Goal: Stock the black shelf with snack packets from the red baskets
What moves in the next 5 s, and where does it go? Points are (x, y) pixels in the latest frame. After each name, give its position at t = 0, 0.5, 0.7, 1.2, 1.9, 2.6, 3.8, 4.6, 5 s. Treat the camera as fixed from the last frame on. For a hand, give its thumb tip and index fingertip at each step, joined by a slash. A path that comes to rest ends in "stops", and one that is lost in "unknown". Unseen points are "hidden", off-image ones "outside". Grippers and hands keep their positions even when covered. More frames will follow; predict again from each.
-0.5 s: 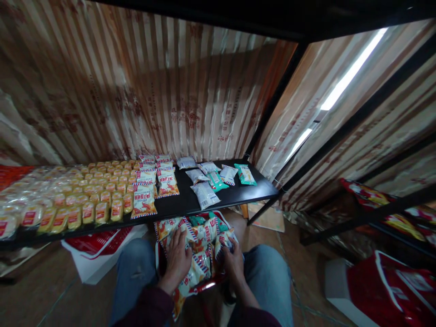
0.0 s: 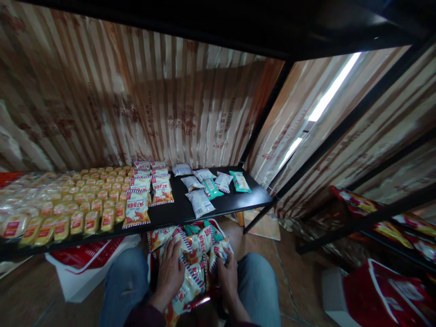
white snack packet with striped edges: (181, 170) (181, 170) (181, 170) (180, 167) (187, 172) (199, 165) (176, 237) (182, 225) (172, 226)
left hand: (177, 264)/(180, 243) (178, 252)/(180, 239) (180, 244)/(184, 236) (182, 236)/(188, 234) (180, 239)/(187, 238) (204, 222)/(205, 210) (162, 241)/(163, 239) (175, 227)/(173, 223) (168, 221)/(164, 216)
right hand: (221, 256)/(223, 250) (225, 248)/(232, 239) (217, 219)/(219, 207) (182, 178)/(181, 164) (189, 177)/(186, 175) (210, 161)/(211, 164) (193, 226)/(196, 228) (185, 240)/(187, 240) (179, 228)/(180, 221)

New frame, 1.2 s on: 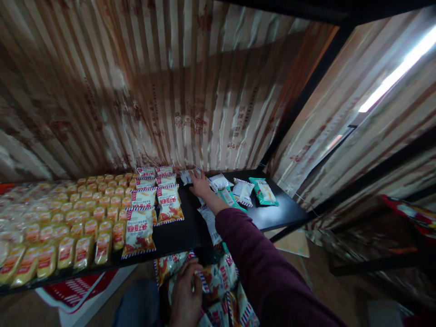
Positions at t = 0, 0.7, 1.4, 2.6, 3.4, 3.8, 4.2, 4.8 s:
white snack packet with striped edges: (189, 176) (198, 181) (214, 177) (190, 300) (196, 270) (182, 270) (181, 279) (185, 283)
left hand: (195, 277)/(203, 272) (193, 277)/(201, 274) (224, 254)/(224, 236) (169, 314)/(170, 300) (187, 275)/(184, 263) (177, 263)/(171, 251) (175, 279)/(173, 265) (176, 278)/(174, 268)
right hand: (192, 189)/(190, 172) (200, 187)/(196, 185) (229, 171)/(230, 174) (214, 281)/(217, 280) (202, 295)/(204, 289) (193, 276)/(193, 258) (189, 289)/(191, 268) (194, 285)/(193, 263)

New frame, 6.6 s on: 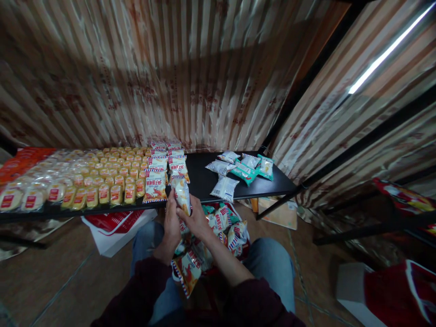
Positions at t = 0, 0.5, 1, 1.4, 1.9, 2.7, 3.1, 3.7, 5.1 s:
white snack packet with striped edges: (182, 195) (181, 180) (179, 181) (179, 182) (178, 183) (179, 178) (179, 179) (178, 183) (178, 183)
left hand: (174, 198)/(176, 190) (182, 191)/(181, 182) (182, 190)/(182, 182) (183, 190)/(183, 182) (182, 195)/(182, 183) (182, 193)/(181, 180) (182, 193)/(181, 179) (192, 252)/(201, 237) (187, 251)/(182, 234)
right hand: (178, 208)/(183, 193) (186, 186)/(187, 180) (186, 185)/(185, 179) (189, 184)/(188, 178) (186, 177)/(185, 173) (190, 166)/(190, 164) (189, 163)/(189, 162) (229, 212)/(225, 208) (237, 235)/(236, 229)

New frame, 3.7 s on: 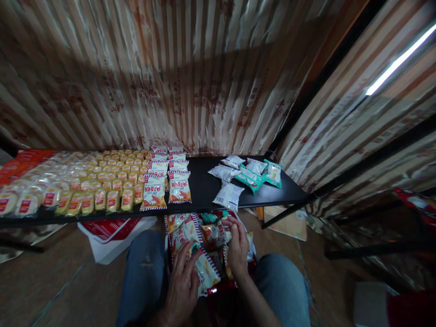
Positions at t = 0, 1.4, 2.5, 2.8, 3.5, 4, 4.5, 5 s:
white snack packet with striped edges: (187, 235) (187, 235) (187, 235) (187, 235) (187, 235) (187, 235) (195, 233) (196, 237)
left hand: (192, 268)/(201, 252) (186, 265)/(181, 245) (186, 235)/(184, 224) (187, 236)/(186, 226) (183, 223)/(182, 215) (184, 226)/(183, 223) (185, 230)/(186, 226) (183, 230)/(185, 231)
right hand: (233, 225)/(228, 218) (242, 249)/(240, 241) (245, 253)/(245, 246) unknown

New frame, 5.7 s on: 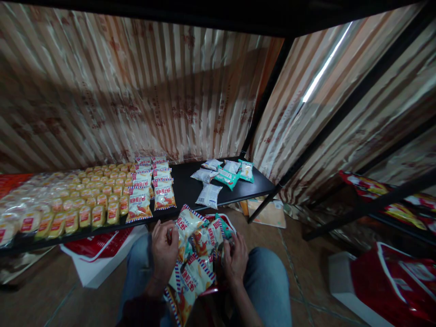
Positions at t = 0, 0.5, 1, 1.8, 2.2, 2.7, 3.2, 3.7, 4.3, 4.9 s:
white snack packet with striped edges: (185, 226) (208, 227) (206, 230) (191, 221) (198, 214) (180, 219) (196, 208) (194, 194) (192, 180) (189, 168)
left hand: (175, 230)/(176, 229) (198, 235)/(199, 233) (196, 234)/(191, 231) (182, 230)/(178, 231) (195, 231)/(192, 220) (180, 221)/(181, 217) (187, 216)/(188, 207) (190, 206)/(189, 194) (190, 193)/(188, 180) (189, 178)/(187, 169)
right hand: (228, 243)/(232, 235) (211, 225)/(208, 221) (209, 218)/(208, 216) (197, 231)/(199, 221) (200, 228)/(203, 215) (192, 245)/(190, 227) (197, 221)/(203, 207) (201, 199)/(201, 196) (198, 183)/(202, 181) (194, 173)/(197, 170)

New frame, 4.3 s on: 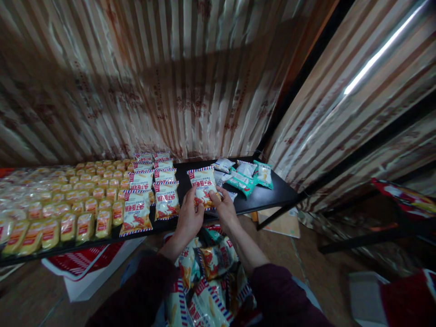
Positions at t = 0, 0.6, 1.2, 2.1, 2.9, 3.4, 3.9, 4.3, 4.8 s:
white snack packet with striped edges: (203, 187) (198, 171) (194, 161) (185, 159) (182, 160) (180, 160) (180, 159) (180, 163) (180, 163)
white snack packet with striped edges: (230, 196) (230, 196) (230, 196) (230, 196) (230, 196) (230, 196) (230, 196) (230, 196) (228, 205)
left hand: (200, 204)/(197, 186) (198, 182)/(194, 170) (197, 171)/(193, 165) (192, 164)/(191, 165) unknown
right hand: (211, 191)/(214, 187) (204, 176)/(207, 172) (200, 167)/(203, 165) (192, 165)/(192, 163) (188, 166)/(187, 163) (187, 167)/(184, 163) (189, 168)/(186, 162) (211, 169)/(207, 162) (237, 211)/(236, 202)

